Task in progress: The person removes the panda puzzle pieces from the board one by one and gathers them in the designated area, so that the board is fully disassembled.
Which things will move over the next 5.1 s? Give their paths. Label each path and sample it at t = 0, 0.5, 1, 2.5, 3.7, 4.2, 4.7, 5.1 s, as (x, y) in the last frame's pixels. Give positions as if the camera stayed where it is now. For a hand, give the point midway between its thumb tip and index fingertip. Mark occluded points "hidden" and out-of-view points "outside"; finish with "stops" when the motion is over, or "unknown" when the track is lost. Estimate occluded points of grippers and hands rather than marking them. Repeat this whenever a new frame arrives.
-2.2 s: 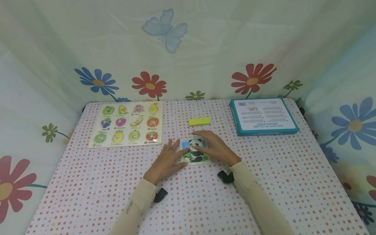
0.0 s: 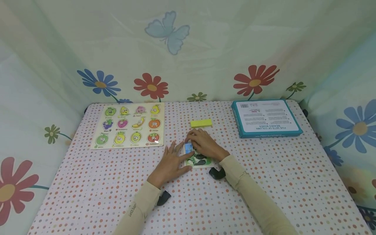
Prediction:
blue sky corner puzzle piece: (189, 148) (188, 147) (189, 147) (217, 150) hidden hidden hidden hidden
right hand: (197, 141) (195, 142) (197, 144) (227, 146) (199, 145) (198, 148) (198, 149) (200, 145)

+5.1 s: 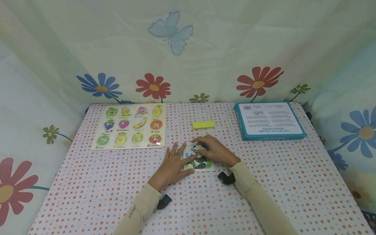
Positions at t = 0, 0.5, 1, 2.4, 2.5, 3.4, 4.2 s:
panda face puzzle piece: (197, 148) (197, 148) (198, 146) (232, 149) stops
right hand: (202, 147) (205, 147) (209, 144) (243, 147) (243, 147) (244, 147) (238, 144)

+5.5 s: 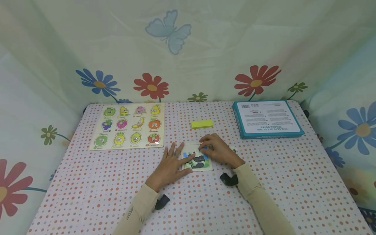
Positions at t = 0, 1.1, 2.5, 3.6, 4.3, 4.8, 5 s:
panda ear and sky puzzle piece: (203, 148) (203, 148) (205, 146) (245, 148) stops
right hand: (209, 151) (210, 149) (213, 144) (253, 146) stops

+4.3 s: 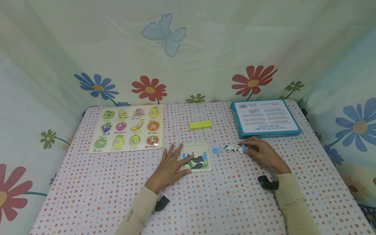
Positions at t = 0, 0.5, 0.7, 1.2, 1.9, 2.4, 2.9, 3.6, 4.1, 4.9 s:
blue and green bamboo puzzle piece: (185, 156) (185, 156) (185, 156) (185, 156) (185, 156) (186, 157) (186, 157) (186, 156) (188, 154) (213, 149)
right hand: (250, 146) (250, 146) (250, 146) (251, 145) (205, 145) (194, 154) (194, 153) (194, 155) (195, 152) (223, 148)

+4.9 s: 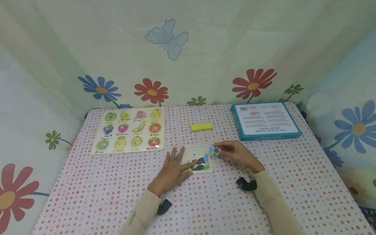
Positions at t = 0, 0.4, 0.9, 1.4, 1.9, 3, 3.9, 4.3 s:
blue and green bamboo puzzle piece: (214, 151) (220, 157) (220, 162) (220, 162) (220, 162) hidden hidden hidden
right hand: (224, 149) (231, 157) (231, 160) (232, 161) (233, 161) (206, 152) stops

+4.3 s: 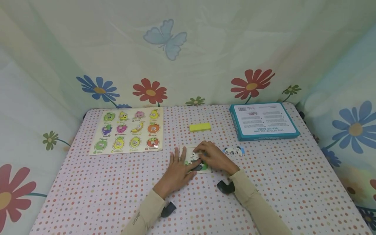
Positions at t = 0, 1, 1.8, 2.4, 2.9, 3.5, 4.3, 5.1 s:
panda torso puzzle piece: (196, 157) (196, 157) (195, 158) (195, 157) (195, 156) (195, 156) (214, 150) (229, 161)
right hand: (204, 154) (204, 154) (203, 154) (203, 153) (204, 152) (204, 153) (224, 146) (242, 158)

